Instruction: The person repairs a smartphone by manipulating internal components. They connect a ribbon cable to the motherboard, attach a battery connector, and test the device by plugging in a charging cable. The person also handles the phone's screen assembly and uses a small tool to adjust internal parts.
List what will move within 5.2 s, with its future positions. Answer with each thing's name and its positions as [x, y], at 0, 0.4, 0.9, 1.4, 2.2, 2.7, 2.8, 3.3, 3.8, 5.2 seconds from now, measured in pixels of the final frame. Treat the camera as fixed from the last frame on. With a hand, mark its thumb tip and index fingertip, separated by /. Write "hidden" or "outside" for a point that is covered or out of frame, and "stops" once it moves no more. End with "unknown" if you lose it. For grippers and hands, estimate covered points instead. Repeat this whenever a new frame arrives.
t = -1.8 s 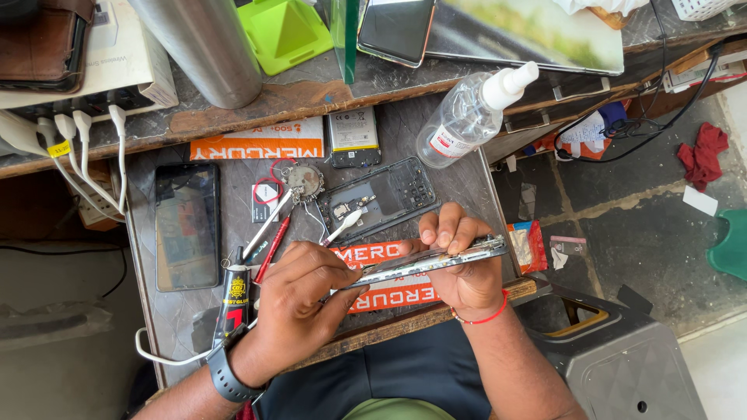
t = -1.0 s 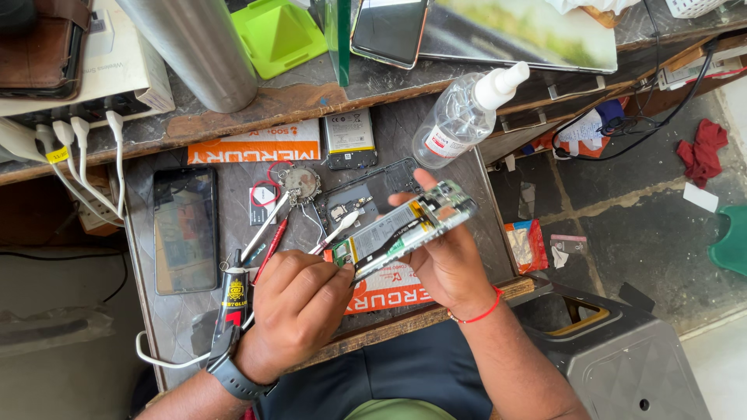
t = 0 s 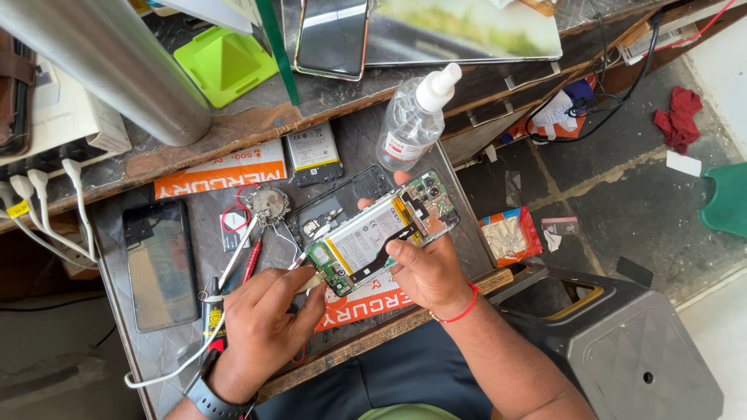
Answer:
opened smartphone with exposed battery and board: [381, 233] [379, 232] [397, 217] [362, 288] [347, 296] [346, 295] [347, 296] [348, 295] [349, 293] [343, 296]
white charging cable: [181, 369] [179, 366] [181, 364] [168, 389] stops
left hand: [321, 286]/[309, 272] [327, 288]/[315, 279] [327, 281]/[312, 277] [331, 294]/[318, 278] [331, 293]/[324, 278] [328, 297]/[325, 280] [330, 294]/[325, 282] [321, 313]/[326, 282] [323, 314]/[329, 278] [339, 304]/[332, 287]
right hand: [391, 245]/[397, 175] [392, 236]/[381, 195] [409, 224]/[404, 184] [362, 284]/[343, 262] [349, 298]/[335, 275] [349, 298]/[335, 275] [350, 301]/[334, 276] [351, 302]/[336, 274] [351, 297]/[337, 273] [354, 306]/[331, 280]

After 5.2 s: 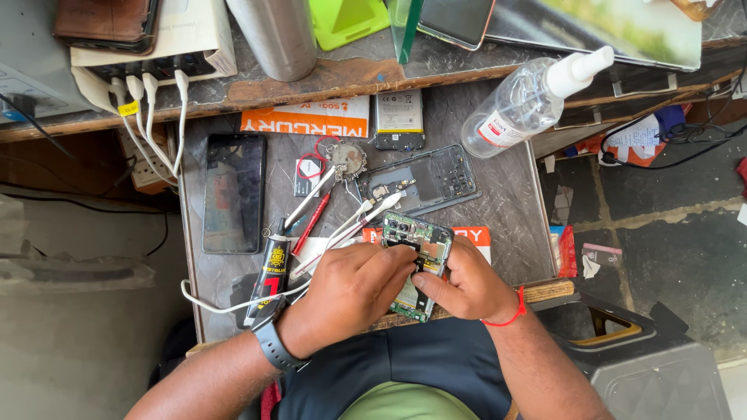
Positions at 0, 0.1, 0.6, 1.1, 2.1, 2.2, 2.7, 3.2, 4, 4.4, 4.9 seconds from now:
opened smartphone with exposed battery and board: [412, 266] [412, 268] [411, 267] [410, 265] [424, 253] [449, 243] [458, 257] [464, 265] [450, 256] stops
red test probe: [312, 223] [312, 223] [312, 223] [312, 223] [312, 223] [312, 223] [312, 223] [317, 219] [395, 255] hidden hidden
left hand: [408, 273]/[409, 254] [410, 271]/[408, 256] [412, 269]/[406, 261] [402, 284]/[426, 251] [357, 239]/[352, 228] [304, 233]/[291, 229] [312, 300]/[312, 299] [296, 239]/[291, 241] [395, 262]/[392, 243] [385, 270]/[397, 258] [385, 274]/[397, 262]
right hand: [417, 278]/[399, 247] [416, 282]/[398, 250] [416, 285]/[398, 255] [415, 281]/[400, 254] [434, 258]/[421, 216] [457, 243]/[448, 187] [450, 252]/[420, 203] [454, 262]/[412, 219] [435, 259]/[403, 226] stops

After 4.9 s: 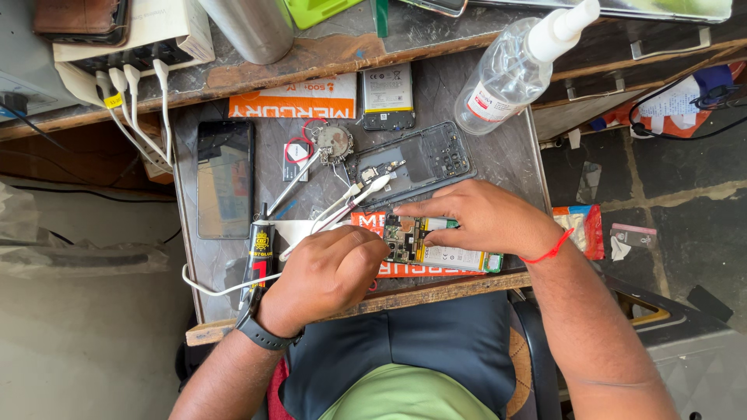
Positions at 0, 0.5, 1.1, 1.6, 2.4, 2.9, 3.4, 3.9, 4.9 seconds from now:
left hand: [372, 262]/[380, 250] [371, 261]/[376, 252] [373, 255]/[384, 238] [384, 254]/[379, 240] [387, 261]/[385, 247] [396, 258]/[384, 246] [376, 267]/[392, 246] [380, 259]/[393, 243] [398, 256]/[379, 239]

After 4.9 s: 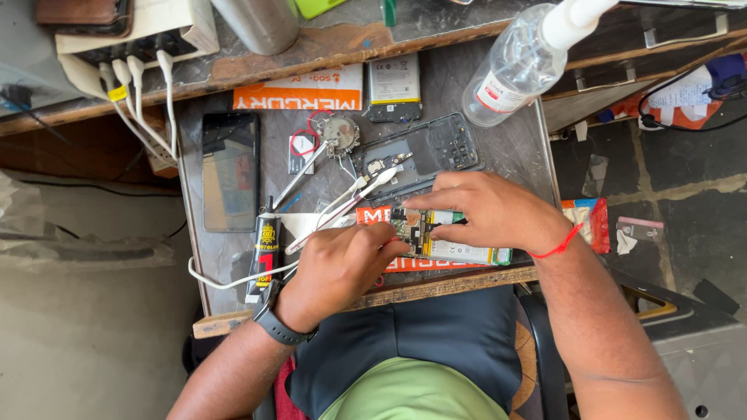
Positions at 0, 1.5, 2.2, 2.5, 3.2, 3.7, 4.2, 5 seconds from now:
red test probe: hidden [365, 235] [334, 229] [341, 225] [376, 234] [376, 238] [376, 240] [373, 230]
black test probe: hidden hidden [380, 216] [408, 195] [440, 180] [421, 189] [431, 206] [427, 178]
left hand: [405, 250]/[386, 232] [391, 235]/[365, 222] [366, 218]/[333, 211] [373, 219]/[342, 206] [392, 237]/[379, 220] [391, 241]/[379, 226] [389, 242]/[379, 230] [387, 234]/[373, 218]
right hand: [436, 238]/[408, 205] [426, 226]/[415, 203] [393, 234]/[400, 224] [421, 187]/[422, 182] [436, 175]/[436, 169] [426, 193]/[427, 182] [419, 214]/[415, 202] [437, 172]/[432, 165]

